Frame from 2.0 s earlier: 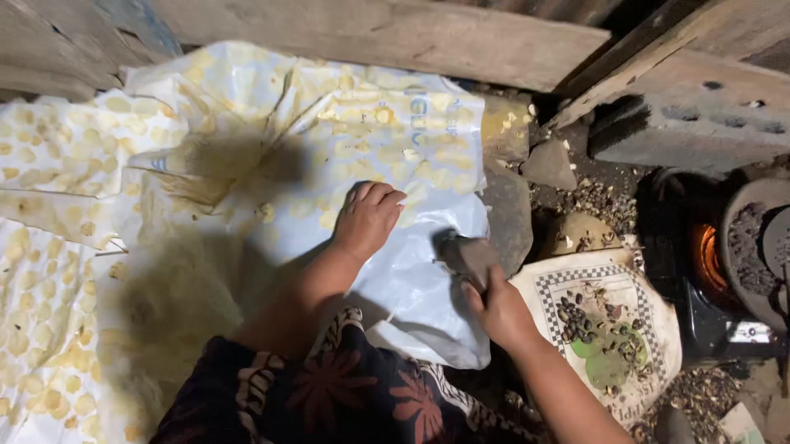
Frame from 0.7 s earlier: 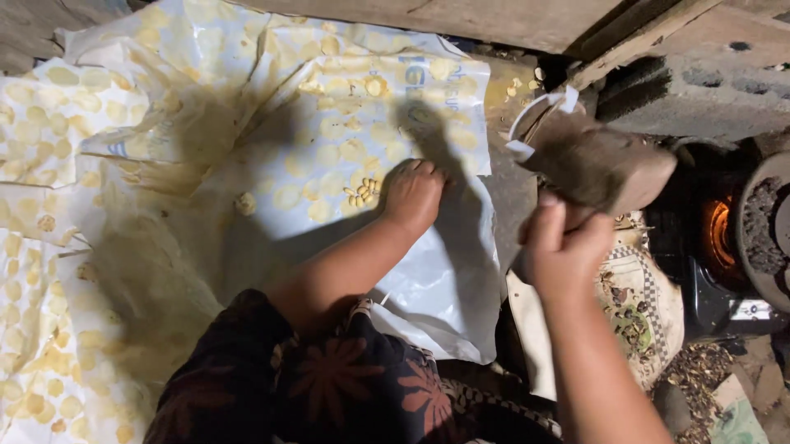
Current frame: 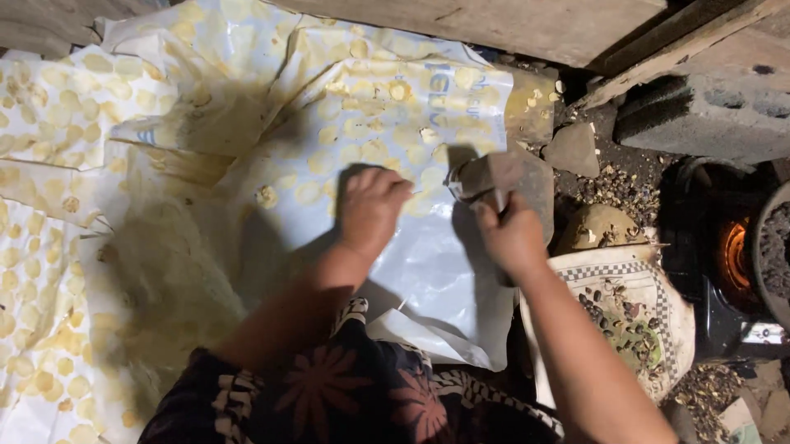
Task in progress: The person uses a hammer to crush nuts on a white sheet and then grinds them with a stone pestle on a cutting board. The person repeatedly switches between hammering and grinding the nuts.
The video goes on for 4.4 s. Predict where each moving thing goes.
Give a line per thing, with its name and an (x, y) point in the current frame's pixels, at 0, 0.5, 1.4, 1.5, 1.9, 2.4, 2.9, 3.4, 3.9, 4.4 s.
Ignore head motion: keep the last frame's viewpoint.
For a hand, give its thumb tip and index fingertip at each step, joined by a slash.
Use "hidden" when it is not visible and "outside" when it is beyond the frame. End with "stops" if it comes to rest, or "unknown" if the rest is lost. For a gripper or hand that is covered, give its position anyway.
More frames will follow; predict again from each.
metal hammer with brown handle: (491, 187) (470, 203) (559, 202) (564, 230) (470, 213) (462, 202) (548, 238) (454, 214) (483, 209) (421, 227)
left hand: (411, 196)/(410, 190) (409, 194)/(409, 174) (425, 223)/(421, 221) (427, 222)/(424, 219) (377, 187)/(378, 179) (378, 190)/(373, 184) (412, 234)/(405, 228) (370, 190)/(371, 186) (392, 234)/(390, 222) (364, 179)/(368, 173)
right hand: (477, 207)/(497, 210) (459, 225)/(485, 225) (536, 230)/(547, 245) (499, 247)/(509, 259) (460, 232)/(484, 231) (449, 225)/(477, 219) (471, 244)/(483, 250) (439, 245)/(467, 237) (453, 241)/(470, 227) (416, 256)/(440, 245)

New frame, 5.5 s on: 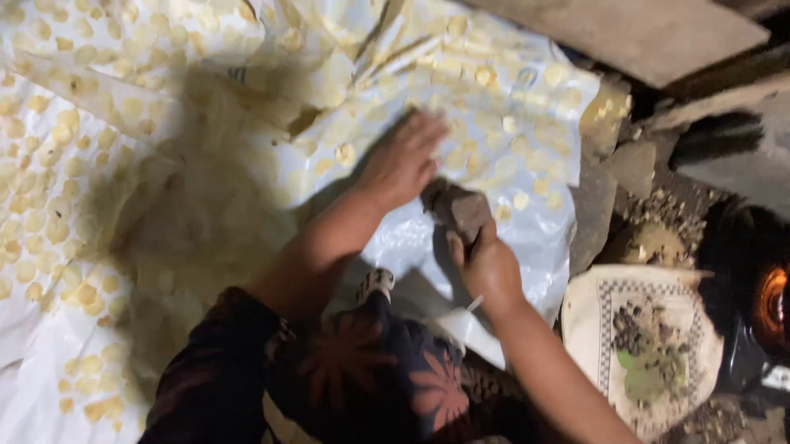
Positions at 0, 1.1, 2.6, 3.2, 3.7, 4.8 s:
metal hammer with brown handle: (465, 216) (470, 212) (495, 172) (428, 185) (447, 162) (411, 180)
left hand: (439, 159)/(446, 132) (400, 190)/(397, 188) (389, 209)/(387, 199) (349, 204)/(352, 199) (364, 186)/(361, 178) (360, 211)/(353, 189)
right hand: (451, 241)/(480, 236) (458, 229)/(479, 228) (471, 211)/(485, 219) (414, 219)/(441, 209) (425, 196)/(439, 203) (387, 203)/(396, 192)

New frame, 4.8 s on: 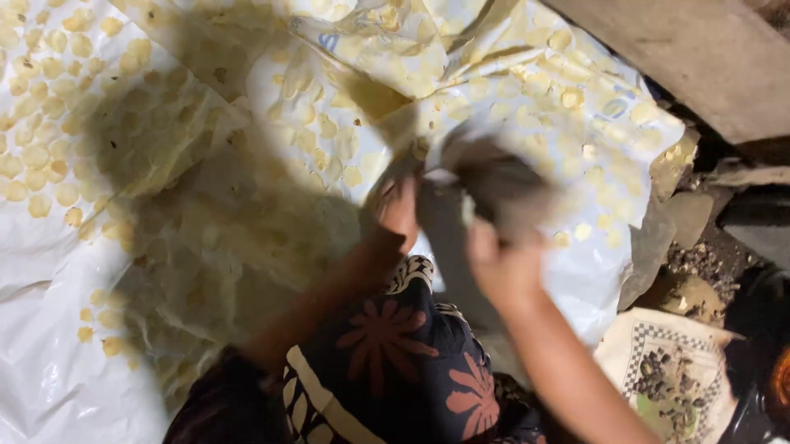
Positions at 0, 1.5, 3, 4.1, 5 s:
metal hammer with brown handle: (496, 191) (519, 273) (546, 255) (563, 277) (563, 277)
white plastic sheet with flattened yellow chips: (413, 148) (452, 173) (504, 187) (673, 253) (673, 253)
left hand: (415, 206)/(413, 184) (258, 102)/(252, 98) (493, 181)/(515, 143) (450, 215)/(462, 201) (562, 430)/(578, 383)
right hand: (478, 212)/(487, 203) (661, 209)/(666, 234) (535, 281)/(552, 268) (723, 295)/(737, 301) outside

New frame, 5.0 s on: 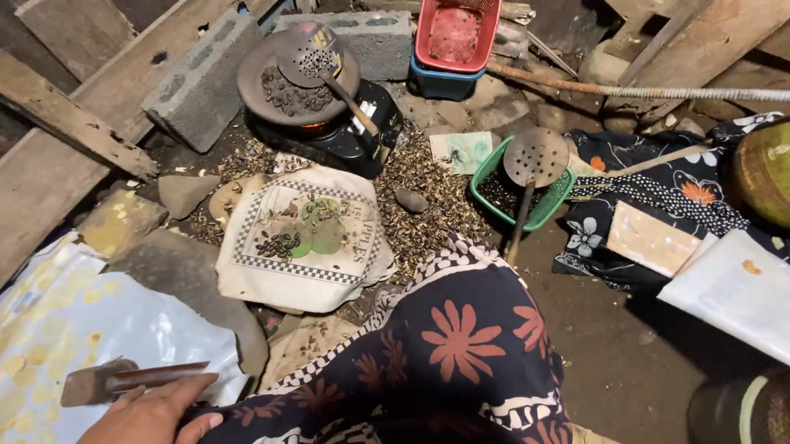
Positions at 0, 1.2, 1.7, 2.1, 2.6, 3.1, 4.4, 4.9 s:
perforated metal skimmer with wooden handle: (321, 68) (308, 65) (310, 82) (298, 49) (299, 76) (288, 61) (282, 93) (282, 93)
handful of dark roasted nuts: (278, 245) (278, 245) (278, 245) (278, 245) hidden hidden (292, 241) (295, 241)
right hand: (638, 351)/(636, 341) (356, 113)/(357, 109) (359, 116)/(358, 118) (370, 108)/(362, 89) (361, 115)/(350, 110) (367, 127)/(358, 107) (318, 230)/(311, 226) (412, 222)/(412, 201)

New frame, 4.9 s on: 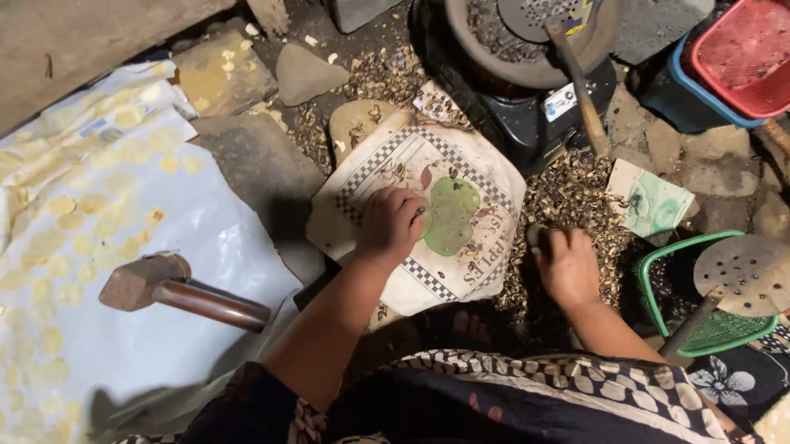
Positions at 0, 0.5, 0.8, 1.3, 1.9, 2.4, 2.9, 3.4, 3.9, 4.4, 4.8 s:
small round grey pounding stone: (541, 238) (560, 223) (501, 202) (458, 215) (450, 196) (453, 189) (466, 193) (449, 189) (438, 191) (426, 193) (413, 191)
left hand: (419, 219)/(422, 206) (426, 217)/(429, 206) (438, 230)/(435, 205) (417, 214)/(416, 203) (414, 211)/(415, 197) (409, 209)/(414, 197) (435, 208)/(432, 198) (410, 208)/(411, 196) (417, 210)/(417, 189) (413, 203)/(412, 194) (404, 202)/(406, 188)
right hand: (537, 258)/(554, 235) (574, 220)/(572, 204) (484, 228)/(497, 182) (459, 238)/(463, 205) (452, 222)/(458, 190) (449, 202)/(462, 181) (469, 211)/(477, 180) (451, 206)/(459, 179) (444, 212)/(446, 179) (436, 218)/(435, 190) (427, 212)/(426, 179)

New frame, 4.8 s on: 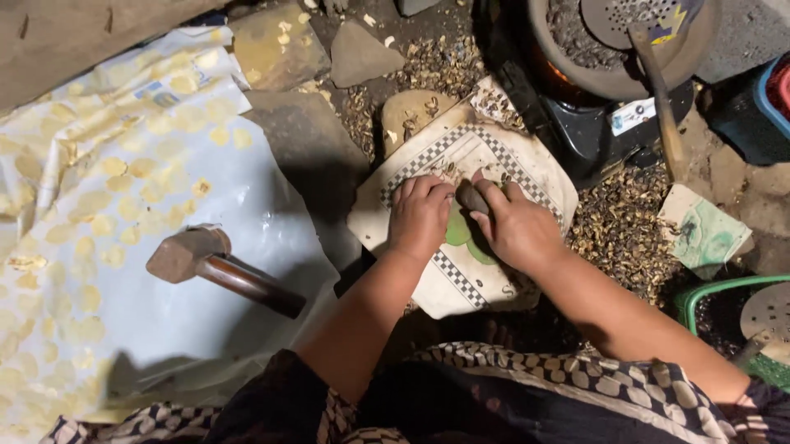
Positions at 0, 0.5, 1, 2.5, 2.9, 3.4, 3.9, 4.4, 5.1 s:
small round grey pounding stone: (473, 197) (486, 205) (482, 194) (470, 187) (477, 181) (442, 188) (464, 183) (520, 187) (509, 185)
left hand: (451, 203)/(456, 189) (461, 209)/(458, 194) (441, 203)/(440, 192) (430, 202)/(432, 189) (438, 191)/(437, 185) (420, 198)/(422, 182) (430, 200)/(432, 188) (483, 205)/(484, 190) (492, 273)/(483, 271)
right hand: (479, 218)/(482, 183) (484, 226)/(487, 194) (481, 209)/(492, 182) (474, 207)/(477, 174) (474, 201)/(483, 173) (444, 205)/(445, 169) (467, 204)/(475, 173) (518, 210)/(529, 179) (506, 203)/(517, 177)

